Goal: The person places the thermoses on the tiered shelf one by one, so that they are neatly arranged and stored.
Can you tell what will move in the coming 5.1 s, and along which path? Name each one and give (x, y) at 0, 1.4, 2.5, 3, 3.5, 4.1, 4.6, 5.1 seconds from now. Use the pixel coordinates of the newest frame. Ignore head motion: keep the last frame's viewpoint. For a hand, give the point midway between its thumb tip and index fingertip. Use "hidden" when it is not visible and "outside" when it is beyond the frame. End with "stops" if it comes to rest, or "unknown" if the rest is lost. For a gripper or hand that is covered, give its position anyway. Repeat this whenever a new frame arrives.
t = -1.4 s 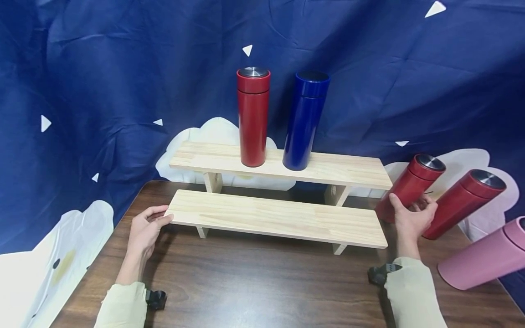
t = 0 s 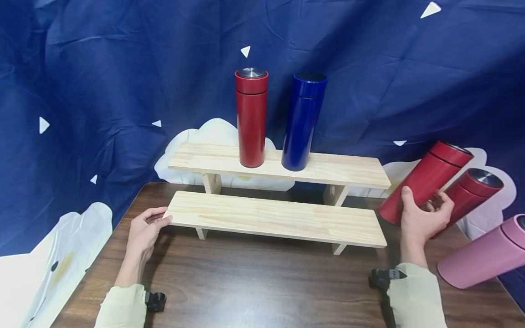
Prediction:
red thermos with steel top: (426, 182) (436, 169) (429, 156) (423, 147) (414, 139) (397, 134) (387, 131) (377, 128)
right hand: (425, 188) (434, 177) (427, 165) (420, 157) (410, 150) (394, 144) (385, 140) (377, 136)

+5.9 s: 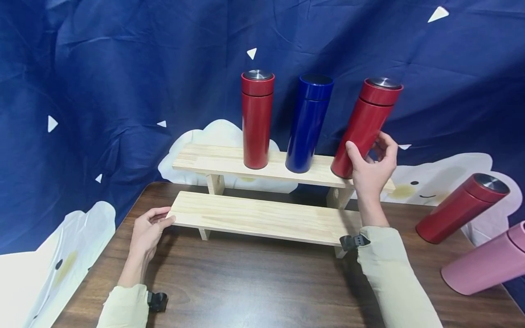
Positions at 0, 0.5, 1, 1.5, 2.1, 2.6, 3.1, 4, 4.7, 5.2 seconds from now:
right hand: (370, 136) (369, 136) (369, 137) (373, 138) (388, 150) (413, 159) (440, 169) (502, 190) outside outside

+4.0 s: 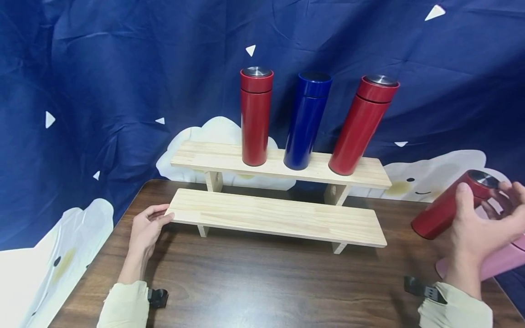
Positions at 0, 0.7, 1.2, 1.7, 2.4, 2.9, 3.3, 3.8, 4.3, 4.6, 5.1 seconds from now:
pink thermos with steel top: (497, 262) (497, 262) (497, 262) (497, 262) (497, 262) (488, 253) (486, 250) (482, 246) (477, 231) (471, 224) (464, 214)
right hand: (495, 185) (524, 201) outside (522, 233) unknown

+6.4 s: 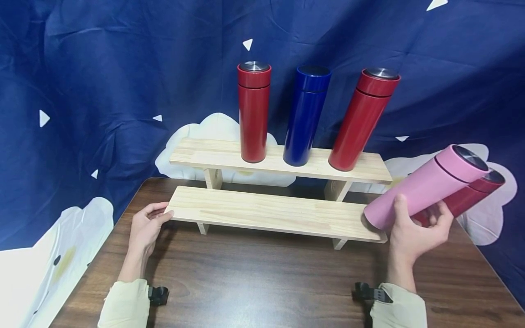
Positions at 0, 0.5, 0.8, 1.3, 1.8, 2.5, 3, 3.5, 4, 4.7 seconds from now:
pink thermos with steel top: (426, 187) (404, 184) (395, 183) (379, 181) (361, 176) (338, 173) (326, 173) (317, 174) (306, 173) (295, 172)
right hand: (421, 195) (402, 193) (394, 192) (379, 189) (362, 184) (341, 181) (330, 181) (321, 182) (311, 181) (301, 180)

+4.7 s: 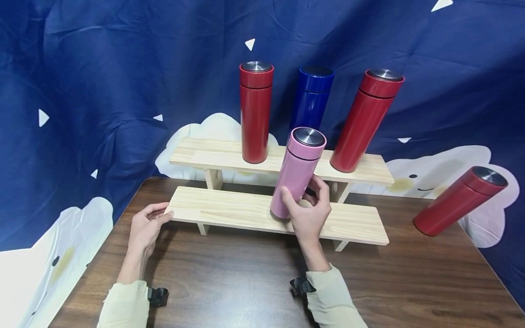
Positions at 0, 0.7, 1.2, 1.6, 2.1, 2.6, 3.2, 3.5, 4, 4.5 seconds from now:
pink thermos with steel top: (297, 173) (287, 171) (280, 170) (278, 171) stops
right hand: (303, 182) (293, 179) (287, 178) (284, 178) (281, 180) (282, 180) (295, 184) (309, 185) (330, 186) (353, 187)

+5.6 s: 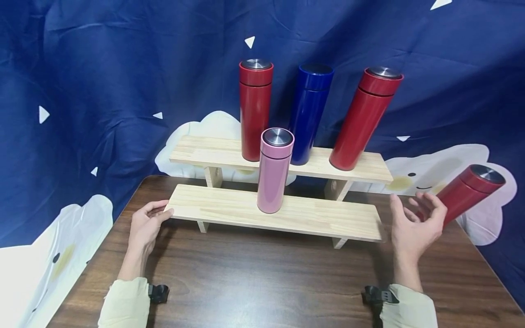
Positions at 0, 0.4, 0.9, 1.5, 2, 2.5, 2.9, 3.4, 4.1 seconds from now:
right hand: (414, 193) (430, 197) (444, 203) (457, 209) (460, 211) (456, 211) (452, 212) stops

